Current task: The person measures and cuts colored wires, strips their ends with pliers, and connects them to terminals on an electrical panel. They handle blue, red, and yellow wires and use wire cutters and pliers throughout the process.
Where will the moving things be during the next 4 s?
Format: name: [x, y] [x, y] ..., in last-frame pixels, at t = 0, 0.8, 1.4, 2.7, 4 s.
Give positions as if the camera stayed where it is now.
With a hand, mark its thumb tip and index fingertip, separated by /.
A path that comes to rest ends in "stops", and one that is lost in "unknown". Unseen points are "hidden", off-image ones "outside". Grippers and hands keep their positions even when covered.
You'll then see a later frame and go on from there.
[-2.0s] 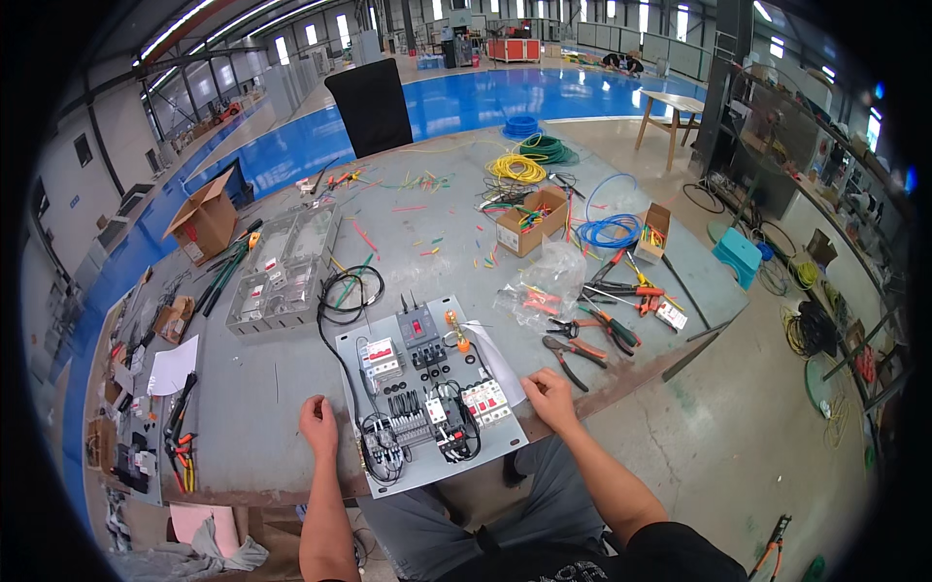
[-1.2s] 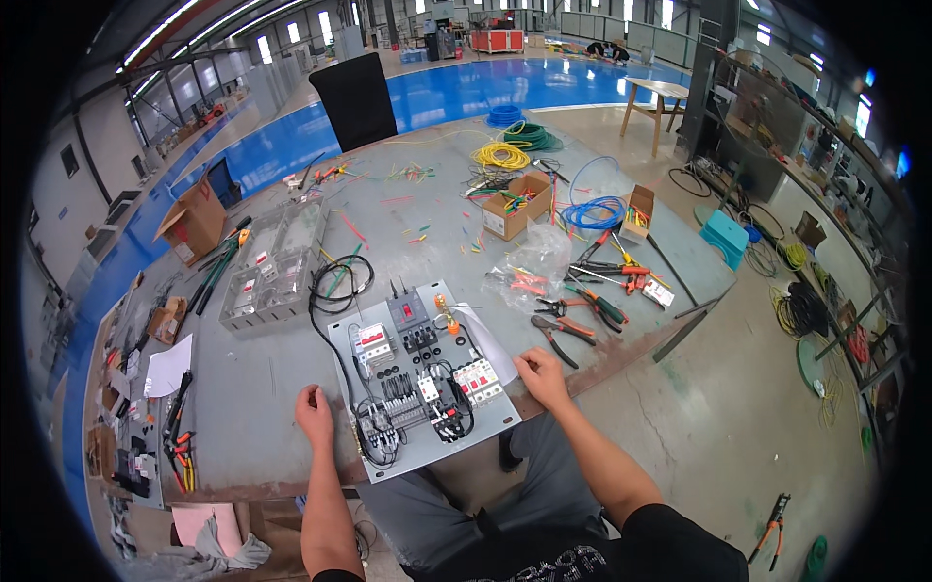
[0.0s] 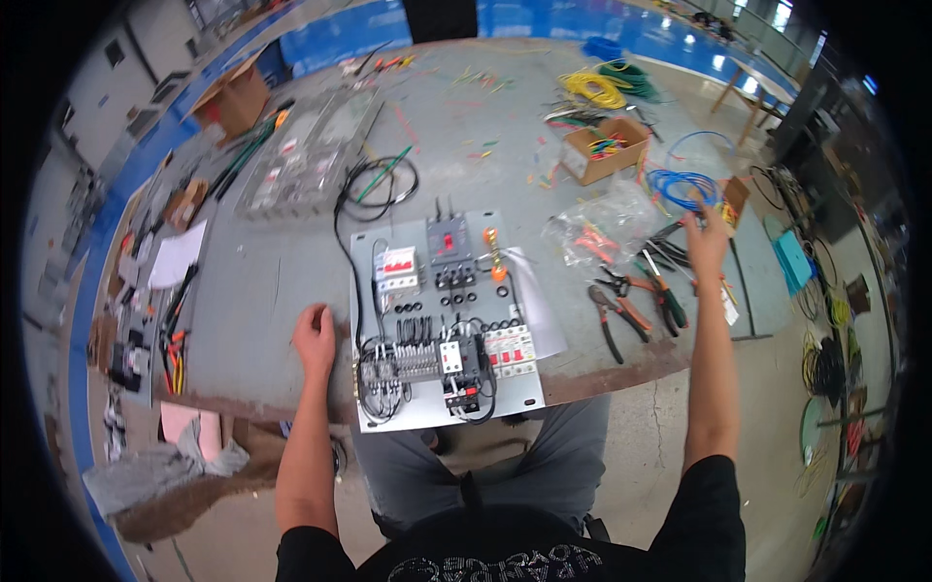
coil of blue wire: [681, 188] [686, 187] [682, 193] [684, 161] [503, 364]
long red wire: [642, 170] [642, 170] [642, 170] [660, 208] [579, 252]
left hand: [325, 311]/[322, 309] [325, 312]/[323, 309] [323, 313]/[321, 310] [331, 295]/[330, 287] [431, 329]/[471, 263]
right hand: [687, 213]/[698, 203] [673, 207]/[680, 190] [672, 210]/[679, 199] [731, 188]/[732, 166] [604, 397]/[613, 359]

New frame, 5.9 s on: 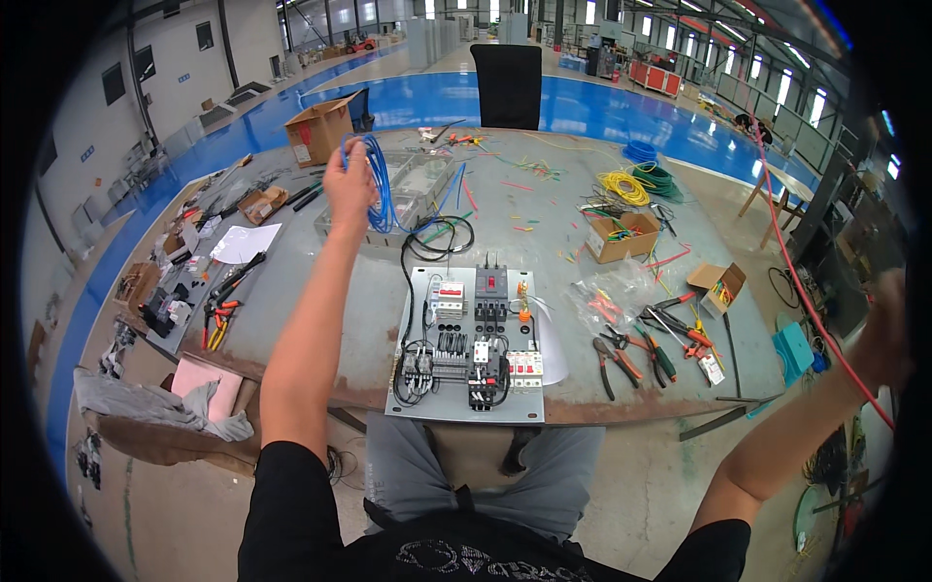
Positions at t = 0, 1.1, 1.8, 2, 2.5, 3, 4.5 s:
coil of blue wire: [373, 185] [334, 324] [344, 344] [335, 341] [305, 335] [368, 331] [555, 135]
long red wire: [779, 240] [566, 274] stops
left hand: [357, 146]/[362, 145] [267, 307]/[279, 288] [300, 332]/[320, 316] [321, 334]/[343, 321] [389, 337]/[390, 341] [370, 382]/[369, 381] [518, 99]/[510, 94]
right hand: [897, 300]/[903, 240] [347, 367]/[333, 352] [302, 294]/[299, 310] [306, 282]/[308, 299] [421, 213]/[416, 223] [590, 200]/[580, 200] [599, 253]/[587, 245]

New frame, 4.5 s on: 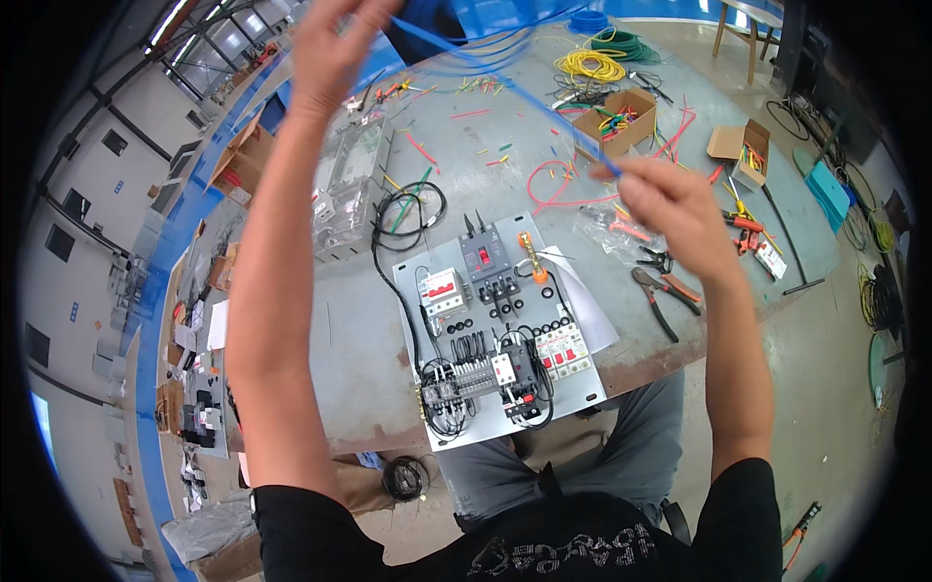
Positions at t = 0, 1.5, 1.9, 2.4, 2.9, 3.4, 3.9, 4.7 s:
coil of blue wire: [473, 32] [588, 173] [589, 172] [591, 172] [590, 171] [590, 173] [586, 161] [594, 169]
orange-handled wire stripper pliers: [660, 262] [660, 262] [660, 262] [660, 262] [660, 262] [660, 262] [660, 262] [683, 223]
left hand: [393, 13]/[382, 13] [533, 270]/[537, 265] [533, 270]/[536, 265] [532, 262]/[535, 257] [525, 250]/[529, 247] [524, 241]/[528, 236] [546, 182]/[547, 177] [605, 174]/[605, 162]
right hand: [622, 189]/[599, 177] [595, 333]/[589, 344] [578, 319]/[584, 322] [582, 323]/[587, 329] [581, 324]/[591, 332] [587, 315]/[591, 323] [673, 281]/[683, 276] [679, 235]/[665, 235]

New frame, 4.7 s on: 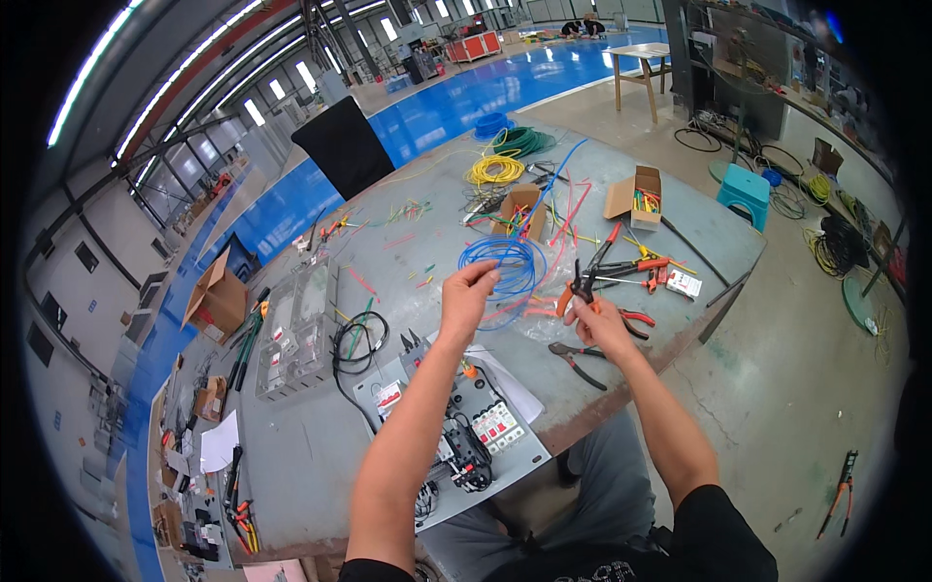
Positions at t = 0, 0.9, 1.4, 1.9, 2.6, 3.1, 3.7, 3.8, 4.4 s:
short piece of blue wire: hidden [581, 215] [509, 178] [520, 282] [529, 475] [542, 489] [535, 498] stops
orange-handled wire stripper pliers: [578, 291] [539, 301] [489, 258] [543, 323] [559, 321] stops
left hand: [497, 275]/[498, 264] [522, 296]/[521, 263] [479, 194]/[477, 191] [449, 384]/[463, 384] [498, 537]/[501, 526] [510, 544]/[512, 535] [485, 557]/[487, 549] [485, 557]/[487, 550] [470, 558]/[472, 553]
right hand: [577, 302]/[568, 306] [543, 318]/[536, 291] [502, 269]/[500, 257] [528, 323]/[523, 312] [536, 430]/[520, 431] [557, 444]/[538, 447] [564, 446]/[544, 442] [564, 446]/[544, 442] [587, 438]/[565, 437]

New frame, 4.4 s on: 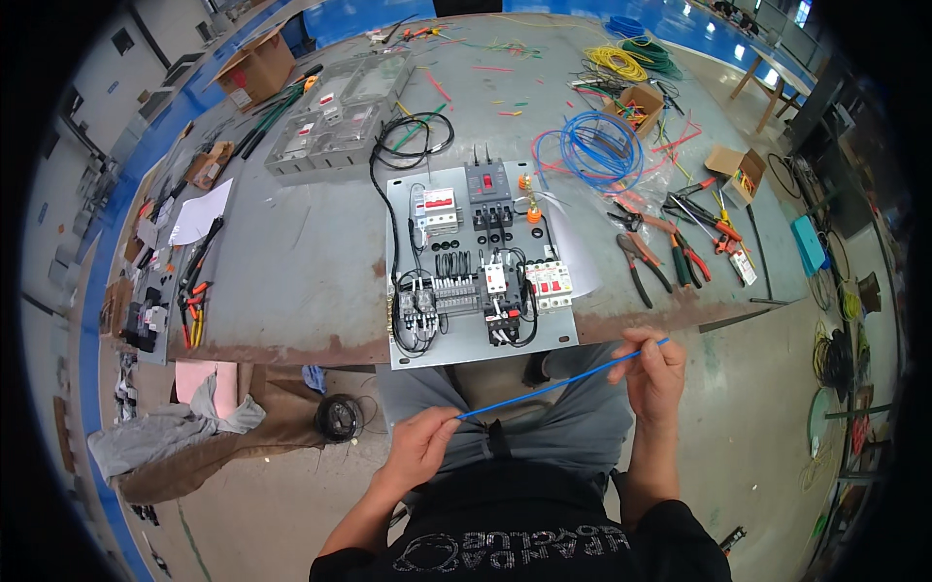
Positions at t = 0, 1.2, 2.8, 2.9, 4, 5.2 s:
long red wire: [597, 179] [597, 179] [624, 180] [621, 180] [662, 62] [615, 210]
short piece of blue wire: [565, 383] [502, 360] [325, 246] [322, 252] [322, 247] [322, 256]
left hand: [456, 423]/[460, 418] [380, 364]/[396, 371] [314, 310]/[311, 314] [317, 307]/[314, 311] [314, 301]/[308, 300] [574, 295]/[558, 295]
right hand: [652, 341]/[628, 329] [612, 332]/[593, 337] [656, 159]/[665, 165] [663, 159]/[672, 167] [759, 47]/[749, 47] [703, 69]/[688, 68]

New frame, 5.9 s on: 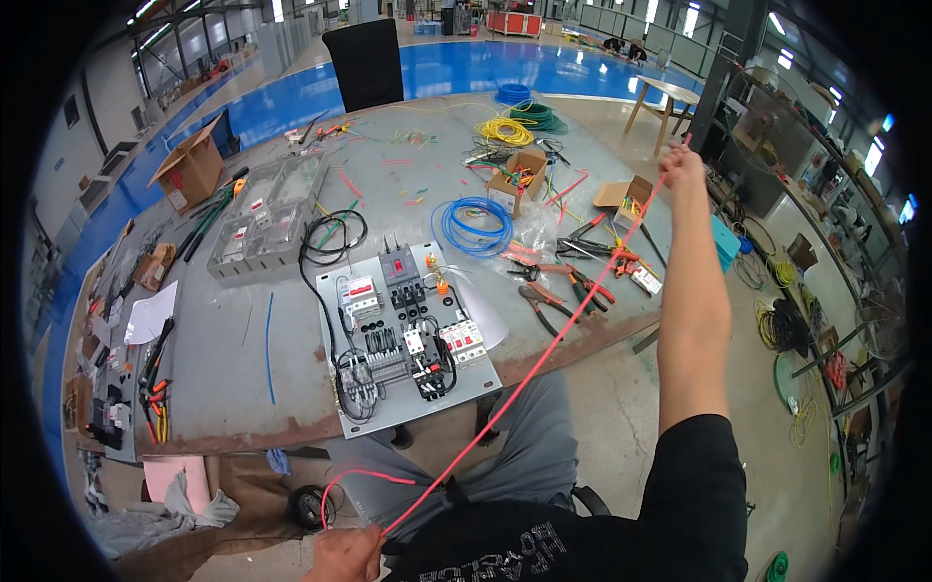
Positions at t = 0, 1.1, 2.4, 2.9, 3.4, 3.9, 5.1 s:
long red wire: [539, 364] [526, 304] [535, 279] [524, 289] [535, 325] [579, 322] [436, 319]
left hand: [380, 537]/[375, 531] [489, 391]/[478, 396] [507, 406]/[511, 415] [511, 388]/[514, 401] [495, 464]/[498, 468] [446, 518]/[447, 512] [324, 302]/[315, 291]
right hand: [682, 140]/[670, 139] [597, 98]/[585, 95] [538, 299]/[518, 289] [522, 297]/[512, 304] [582, 136]/[571, 141] [683, 102]/[668, 103] [565, 345]/[557, 344]

